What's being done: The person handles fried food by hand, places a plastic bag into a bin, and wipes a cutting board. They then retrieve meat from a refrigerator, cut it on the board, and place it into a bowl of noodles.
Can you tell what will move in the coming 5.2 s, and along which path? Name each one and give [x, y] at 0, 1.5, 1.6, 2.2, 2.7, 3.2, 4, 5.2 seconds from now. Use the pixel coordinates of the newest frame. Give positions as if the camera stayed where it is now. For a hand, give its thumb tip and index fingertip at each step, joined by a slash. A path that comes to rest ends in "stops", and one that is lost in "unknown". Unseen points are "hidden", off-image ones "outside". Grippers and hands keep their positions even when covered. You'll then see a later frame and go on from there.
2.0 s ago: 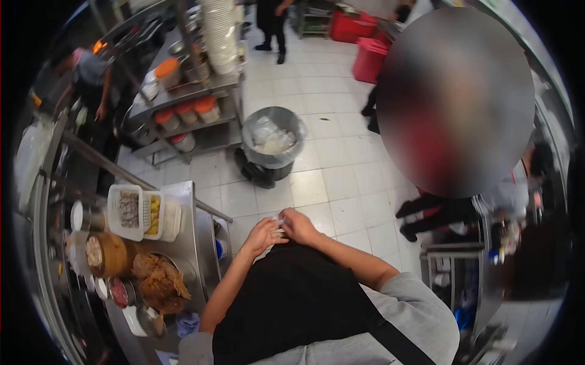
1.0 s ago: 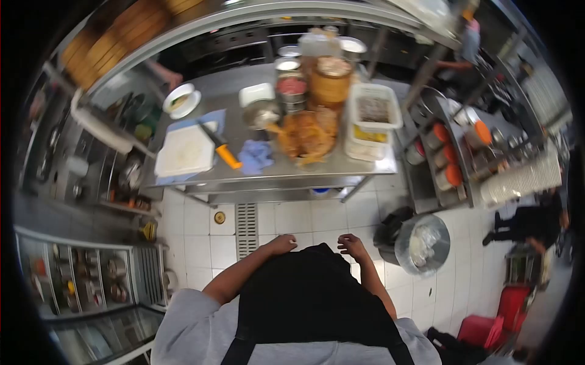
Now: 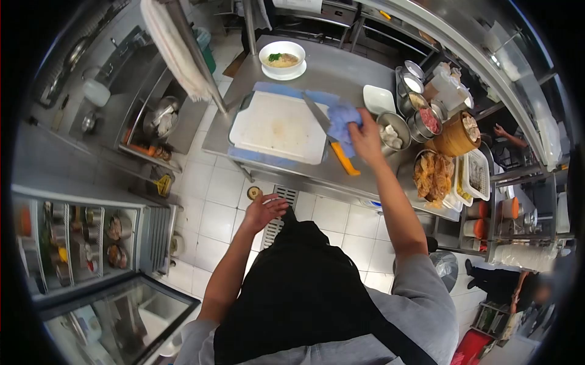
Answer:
crumpled blue cloth: [343, 122] [266, 192] [296, 204] [365, 264] [368, 128] [338, 133] [343, 150] [322, 59]
orange-handled knife: [333, 141] [333, 141] [333, 141] [331, 130] [331, 134] [302, 129] [295, 124] [272, 131]
left hand: [260, 188]/[277, 194] [196, 239]/[191, 237] [202, 237]/[198, 234] [351, 173]/[364, 166] [342, 169]/[346, 168] [294, 164]/[298, 162] [275, 166]/[277, 157] [202, 177]/[194, 172]
right hand: [351, 121]/[353, 111] [267, 192]/[271, 178] [296, 206]/[300, 196] [370, 267]/[374, 254] [375, 132]/[379, 117] [340, 145]/[335, 136] [344, 154]/[347, 145] [319, 64]/[315, 59]

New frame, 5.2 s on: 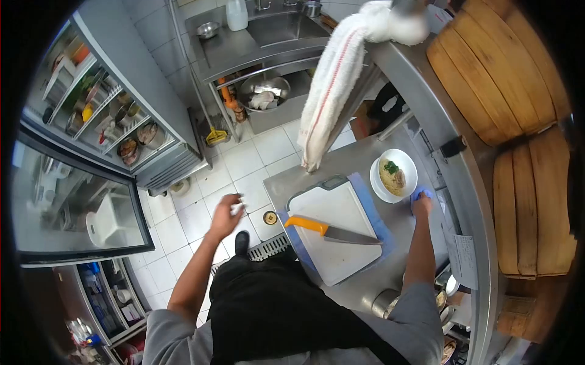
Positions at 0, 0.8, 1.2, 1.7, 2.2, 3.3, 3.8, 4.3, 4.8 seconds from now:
crumpled blue cloth: [420, 195] [323, 139] [340, 145] [360, 153] [368, 147] hidden [373, 135] [244, 177] [323, 264]
glass refrigerator door: [78, 205] [76, 207] [67, 196] [95, 152] [130, 110] hidden hidden hidden hidden
left hand: [242, 208]/[240, 196] [51, 264]/[53, 251] [51, 255]/[52, 234] [90, 179]/[81, 179] [194, 149]/[189, 136] [409, 150]/[412, 152] [366, 135]/[376, 138] [248, 170]/[256, 180] [321, 256]/[334, 262]
right hand: [414, 199]/[417, 190] [337, 142]/[341, 133] [374, 142]/[379, 137] [344, 151]/[352, 147] [359, 146]/[367, 141] [340, 124]/[341, 132] [334, 133]/[339, 144] [209, 195]/[218, 208] [165, 209]/[163, 211]

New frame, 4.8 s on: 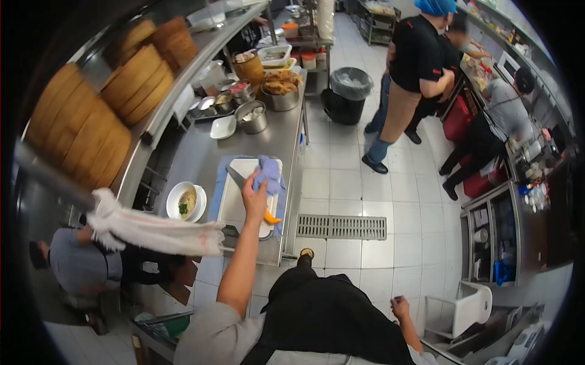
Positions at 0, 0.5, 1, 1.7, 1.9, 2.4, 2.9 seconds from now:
crumpled blue cloth: [267, 173] [263, 120] [273, 144] stops
white paper order ticket: [183, 103] [183, 103] [183, 103] [266, 97] [267, 94] [291, 98] outside
left hand: [264, 179]/[259, 170] [270, 126]/[263, 118] [262, 135]/[253, 132] [262, 106]/[266, 103] [263, 100]/[267, 97] [288, 106]/[295, 107] [286, 110]/[287, 110]
right hand: [389, 299]/[393, 298] [381, 319]/[383, 321] [413, 273]/[412, 274] [366, 176]/[363, 177] [359, 158]/[356, 157] [308, 102]/[303, 91] outside

